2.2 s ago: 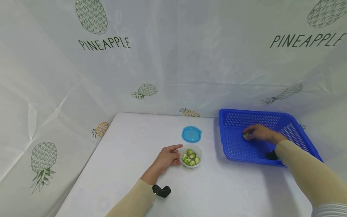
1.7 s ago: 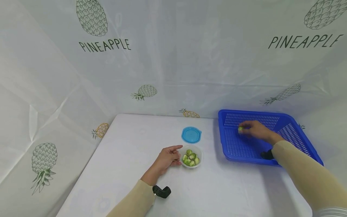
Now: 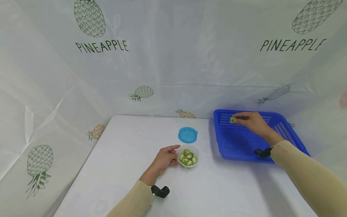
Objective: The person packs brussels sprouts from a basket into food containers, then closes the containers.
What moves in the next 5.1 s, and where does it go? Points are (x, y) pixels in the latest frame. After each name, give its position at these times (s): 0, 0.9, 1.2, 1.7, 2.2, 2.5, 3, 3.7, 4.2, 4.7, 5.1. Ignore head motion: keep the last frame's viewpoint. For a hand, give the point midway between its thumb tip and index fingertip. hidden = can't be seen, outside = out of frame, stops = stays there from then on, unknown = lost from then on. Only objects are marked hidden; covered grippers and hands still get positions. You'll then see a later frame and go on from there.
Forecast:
green brussels sprout: (233, 120) (224, 122) (220, 125) (213, 128) (205, 132) (197, 136) (190, 142) (187, 146) (184, 149) (183, 153) (183, 154)
right hand: (236, 119) (228, 122) (224, 125) (216, 128) (209, 133) (200, 137) (192, 144) (188, 147) (185, 150) stops

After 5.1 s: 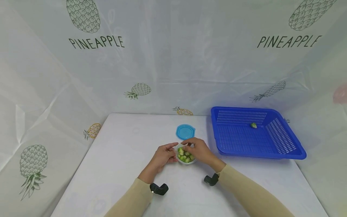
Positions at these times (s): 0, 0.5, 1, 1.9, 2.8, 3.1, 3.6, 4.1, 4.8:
right hand: (182, 148) (185, 145) (186, 144) (197, 135) (226, 108) (229, 107) (235, 111) (244, 114) (253, 121)

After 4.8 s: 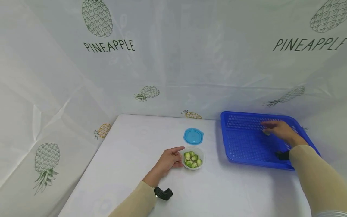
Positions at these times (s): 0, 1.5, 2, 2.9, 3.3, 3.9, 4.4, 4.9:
green brussels sprout: (267, 133) (266, 135) (264, 137) (251, 128) (249, 125) (244, 124) (240, 125) (236, 128)
right hand: (266, 127) (271, 137) (268, 139) (252, 128) (250, 125) (246, 123) (241, 124) (238, 128)

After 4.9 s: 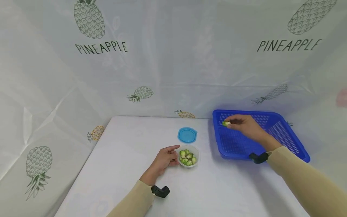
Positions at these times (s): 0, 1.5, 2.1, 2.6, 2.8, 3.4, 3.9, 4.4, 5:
green brussels sprout: (226, 124) (199, 146) (192, 155) stops
right hand: (229, 124) (201, 148) (193, 156) (192, 157) (191, 157) (190, 158) (190, 157) (192, 153) (193, 145)

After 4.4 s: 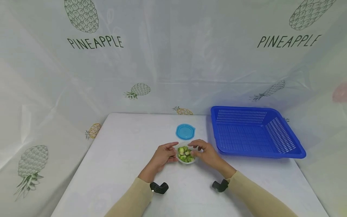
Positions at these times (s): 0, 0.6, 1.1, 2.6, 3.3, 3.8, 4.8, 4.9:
light blue plastic lid: (185, 131) (185, 131) (185, 131) (184, 130) (182, 134) (181, 130) (185, 146) (185, 147)
left hand: (178, 149) (178, 150) (174, 143) (170, 123) (170, 127) (170, 122) (177, 143) (177, 144)
right hand: (190, 151) (191, 143) (196, 131) (199, 124) (198, 127) (193, 124) (196, 143) (196, 144)

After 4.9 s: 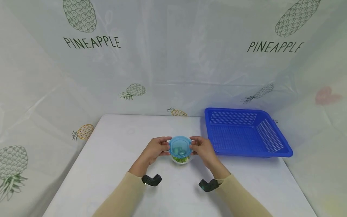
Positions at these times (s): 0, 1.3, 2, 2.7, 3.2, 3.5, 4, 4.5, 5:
right hand: (191, 144) (192, 149) (191, 149) (191, 150) stops

